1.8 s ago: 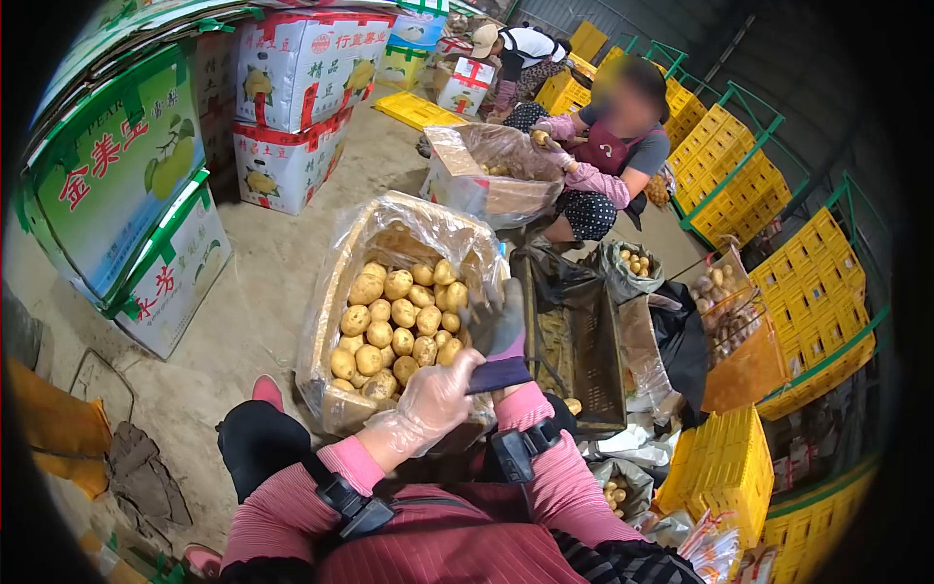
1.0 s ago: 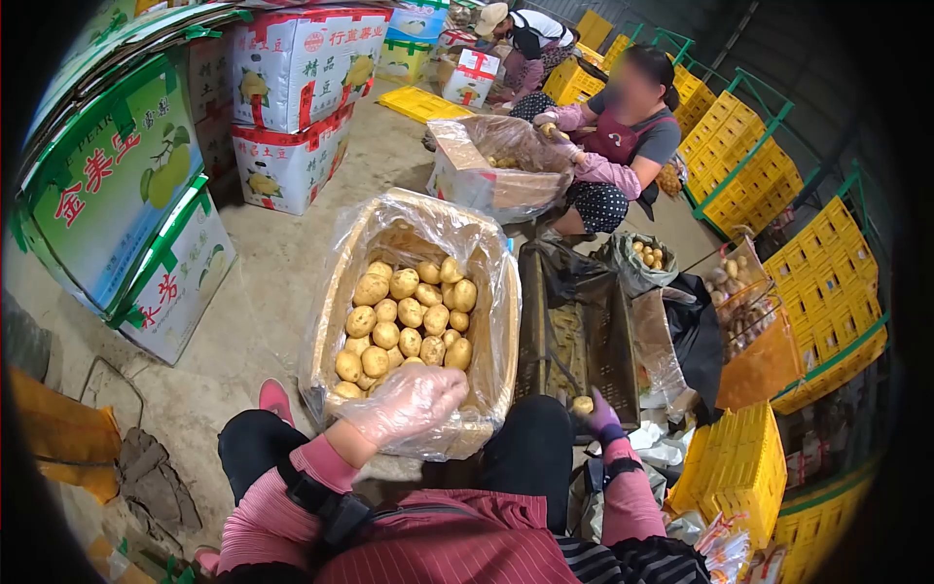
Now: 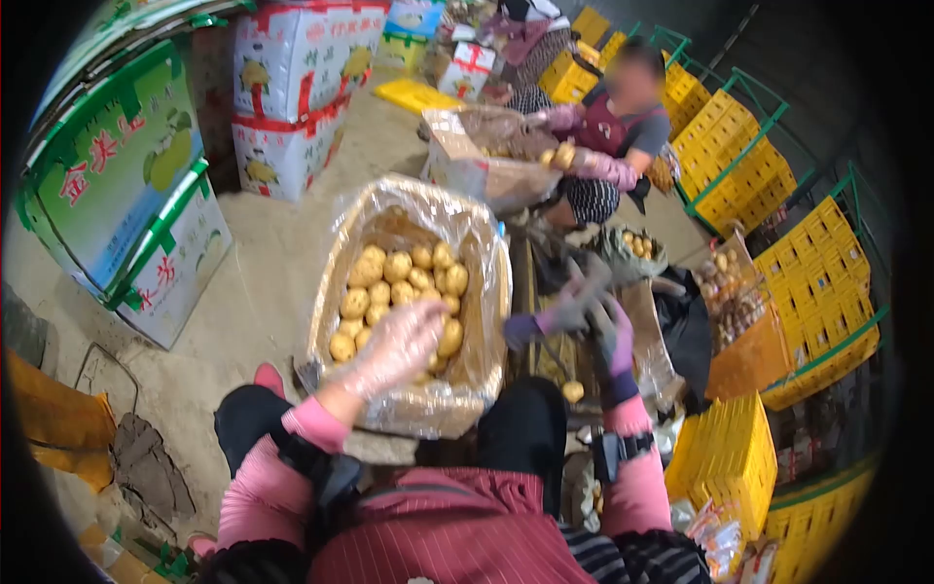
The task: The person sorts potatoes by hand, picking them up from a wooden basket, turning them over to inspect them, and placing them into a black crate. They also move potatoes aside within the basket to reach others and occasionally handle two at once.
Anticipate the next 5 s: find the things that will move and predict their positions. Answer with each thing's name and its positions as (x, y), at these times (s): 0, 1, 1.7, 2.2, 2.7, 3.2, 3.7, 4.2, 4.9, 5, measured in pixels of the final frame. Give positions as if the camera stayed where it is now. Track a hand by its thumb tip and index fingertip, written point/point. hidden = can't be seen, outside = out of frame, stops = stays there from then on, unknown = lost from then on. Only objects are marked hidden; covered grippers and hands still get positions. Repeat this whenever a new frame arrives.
left hand: (442, 324)/(443, 310) (413, 304)/(418, 295) (437, 358)/(451, 340) (426, 349)/(450, 328) (470, 298)/(465, 266) (433, 254)/(418, 221) (435, 266)/(427, 244) (452, 338)/(451, 295) (318, 243)/(343, 223) (333, 244)/(348, 227)
right hand: (593, 298)/(587, 290) (485, 296)/(483, 292) (457, 334)/(455, 333) (437, 375)/(435, 369) (416, 382)/(418, 380) (374, 402)/(383, 395) (370, 421)/(383, 412) (380, 437)/(372, 422) (452, 341)/(445, 323) (427, 340)/(418, 325)

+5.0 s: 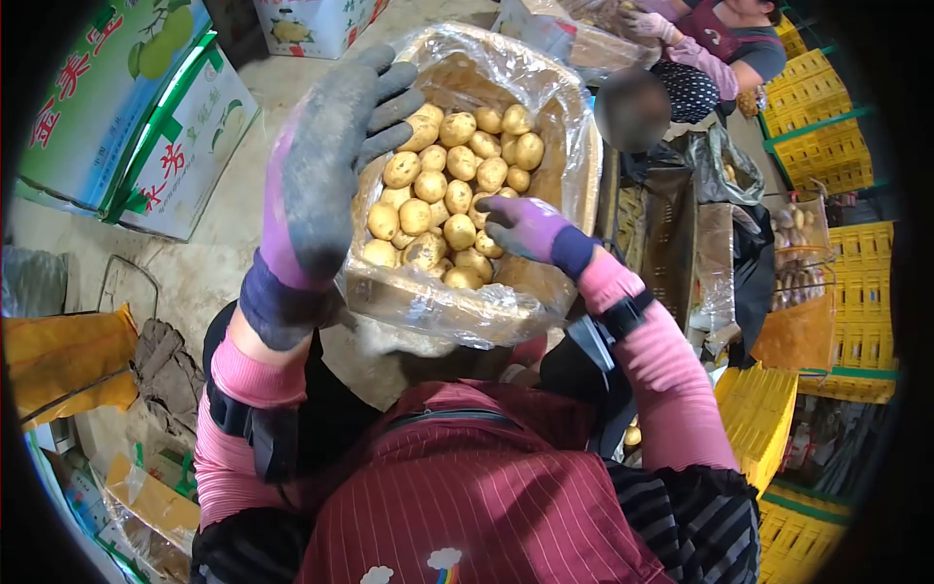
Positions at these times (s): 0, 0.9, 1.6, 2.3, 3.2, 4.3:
round potato with dark patches: (489, 241) (442, 189) (565, 200) (576, 211) (560, 244) (610, 289)
left hand: (349, 83)/(385, 59) (397, 172)/(394, 110) (568, 248)/(546, 165) (560, 190)/(562, 196) (608, 289)/(601, 220) (497, 323)/(504, 300)
right hand: (492, 228)/(481, 206) (449, 222)/(437, 168) (605, 190)/(576, 169) (636, 201)/(587, 192) (629, 280)/(628, 231) (646, 248)/(647, 241)

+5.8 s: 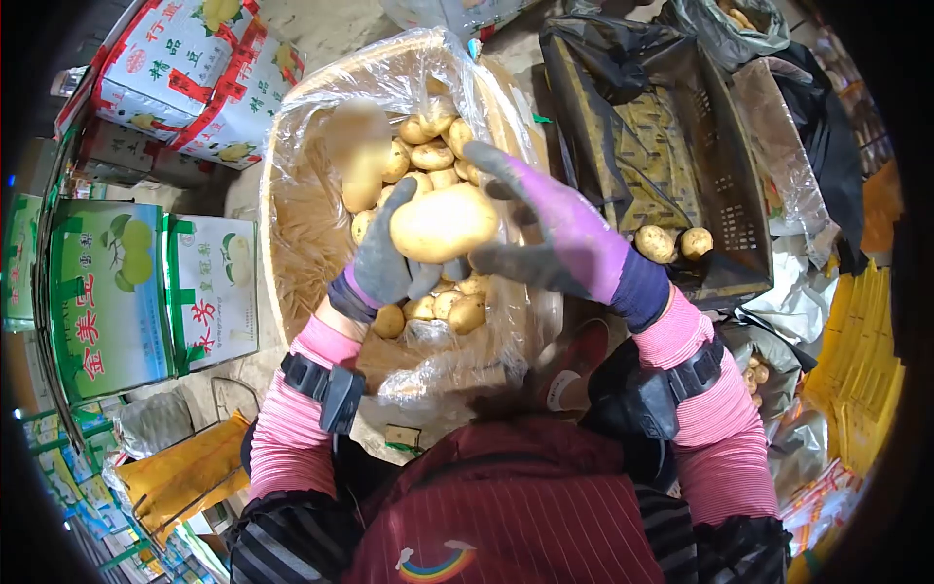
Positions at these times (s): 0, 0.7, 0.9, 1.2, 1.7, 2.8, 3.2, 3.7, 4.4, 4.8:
pale oval potato: (444, 222) (653, 236) (630, 202) stops
speckled yellow potato: hidden hidden (497, 238) (480, 253) (455, 224) (447, 218) (443, 216) (464, 232) (504, 261) (474, 310)
left hand: (420, 191)/(470, 192) (503, 226)/(494, 195) (482, 240)/(478, 209) (465, 257)/(460, 216) (454, 214)/(450, 197) (473, 240)/(461, 211) (416, 255)/(422, 206) (354, 445)/(302, 377) (300, 349)/(309, 304) (323, 287)/(341, 245)
right hand: (482, 252)/(478, 160) (639, 216)/(642, 190) (608, 158)/(614, 134) (555, 160)/(557, 126) (504, 181)/(502, 136) (577, 150)/(583, 122) (451, 285)/(438, 206) (348, 364)/(345, 312) (354, 314)/(352, 272) (338, 267)/(345, 245)

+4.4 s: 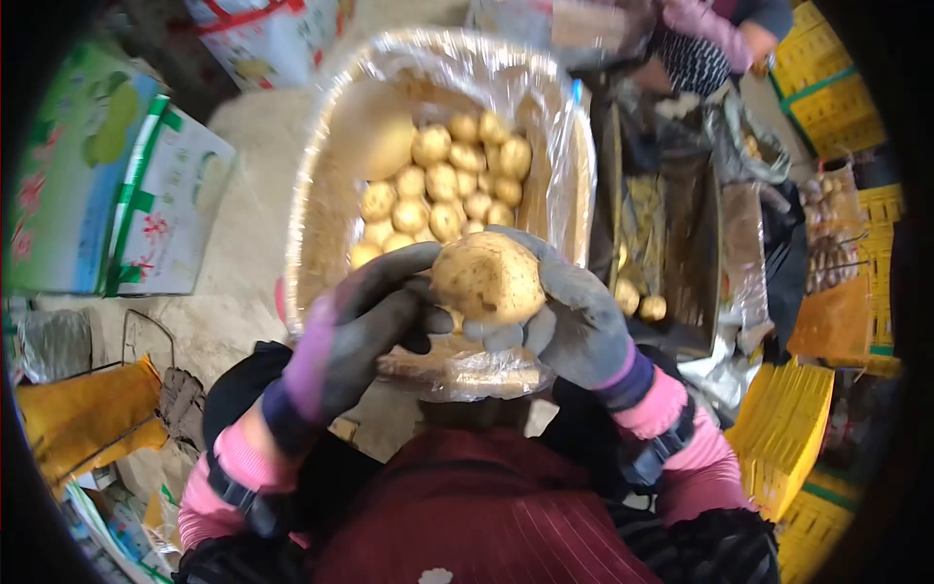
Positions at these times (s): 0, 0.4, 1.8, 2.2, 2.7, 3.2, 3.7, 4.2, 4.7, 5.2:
speckled yellow potato: (487, 277) (447, 314) hidden (661, 206) stops
yellow potato with dirt patch: hidden hidden hidden hidden hidden (490, 132) (565, 235) (486, 236) (656, 258) hidden
oval yellow potato: hidden hidden hidden hidden hidden hidden hidden hidden (412, 176) (458, 144)
left hand: (416, 304)/(431, 256) (454, 243)/(451, 207) (494, 201)/(487, 177) (508, 102)/(531, 66) (503, 146)/(515, 119) (482, 120)/(494, 122) (541, 267)/(512, 136) (472, 227)/(456, 168) (240, 221)/(255, 167) (197, 217)/(216, 161)
right hand: (548, 282)/(494, 240) (492, 229)/(468, 209) (799, 260)/(791, 194) (613, 279)/(586, 208) (601, 282)/(581, 220) (618, 261)/(605, 217) (550, 273)/(571, 148) (461, 277)/(492, 150) (645, 228)/(655, 203) (492, 154)/(507, 139)

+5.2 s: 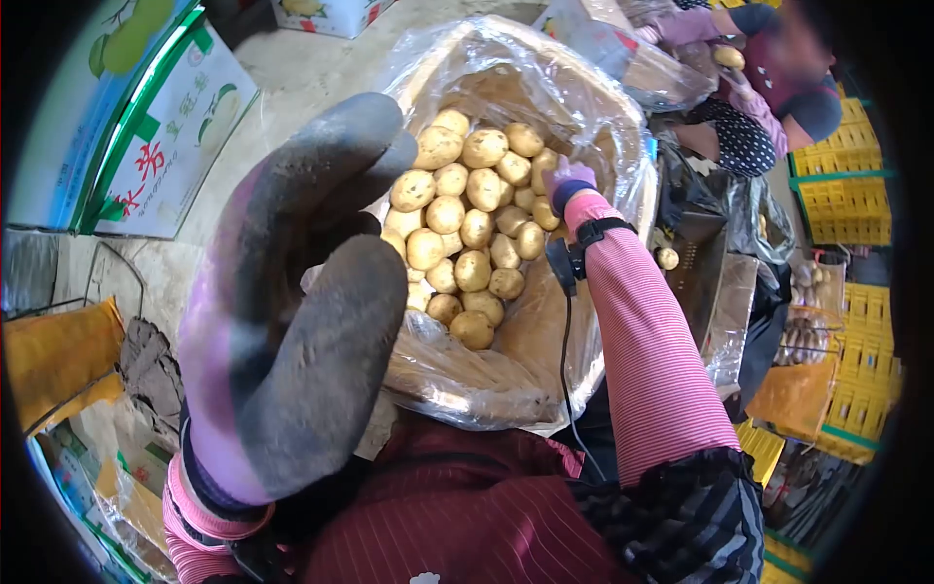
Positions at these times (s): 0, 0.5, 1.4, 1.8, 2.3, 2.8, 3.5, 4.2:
oval yellow potato: (546, 171) (533, 267) (666, 355) hidden hidden hidden hidden hidden
smooth yellow potato: hidden hidden (669, 274) (525, 147) (492, 153) (659, 447) (710, 393) hidden
left hand: (348, 247)/(354, 127) (432, 267)/(435, 162) (565, 257)/(528, 170) (289, 247)/(348, 107) (382, 255)/(367, 124) (568, 322)/(559, 287) (527, 191)/(513, 128) (287, 161)/(302, 93)
right hand: (546, 175)/(562, 164) (527, 229)/(506, 202) (669, 317)/(666, 303) (514, 163)/(503, 123) (484, 146)/(505, 133) (647, 313)/(576, 276) (704, 223)/(691, 207) (478, 185)/(480, 165)

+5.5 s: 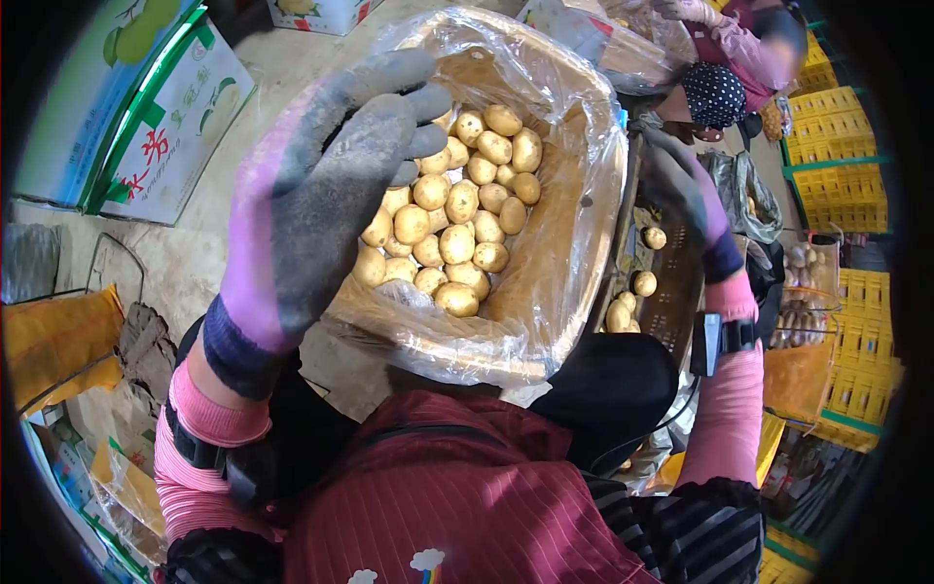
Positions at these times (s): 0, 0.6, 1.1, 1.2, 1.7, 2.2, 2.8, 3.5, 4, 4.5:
large pale potato: hidden hidden (484, 204) (520, 224) (645, 287) hidden hidden hidden hidden hidden
smooth round potato: hidden hidden hidden hidden hidden hidden hidden (588, 237) (590, 225) (545, 246)
oblong yellow potato: hidden hidden hidden hidden hidden hidden hidden (503, 226) (473, 128) (549, 145)
left hand: (391, 101)/(416, 69) (285, 129)/(309, 78) (459, 240)/(456, 146) (470, 241)/(476, 176) (445, 208)/(468, 156) (398, 218)/(415, 152) (364, 243)/(393, 154) (517, 270)/(518, 174) (493, 159)/(470, 89) (531, 154)/(504, 113)
right hand: (655, 162)/(641, 143) (427, 200)/(432, 174) (550, 163)/(483, 151) (583, 189)/(523, 166) (657, 260)/(658, 247) (510, 198)/(511, 181) (504, 215)/(512, 193) (644, 229)/(554, 198) (631, 177)/(578, 150) (573, 176)/(547, 137)

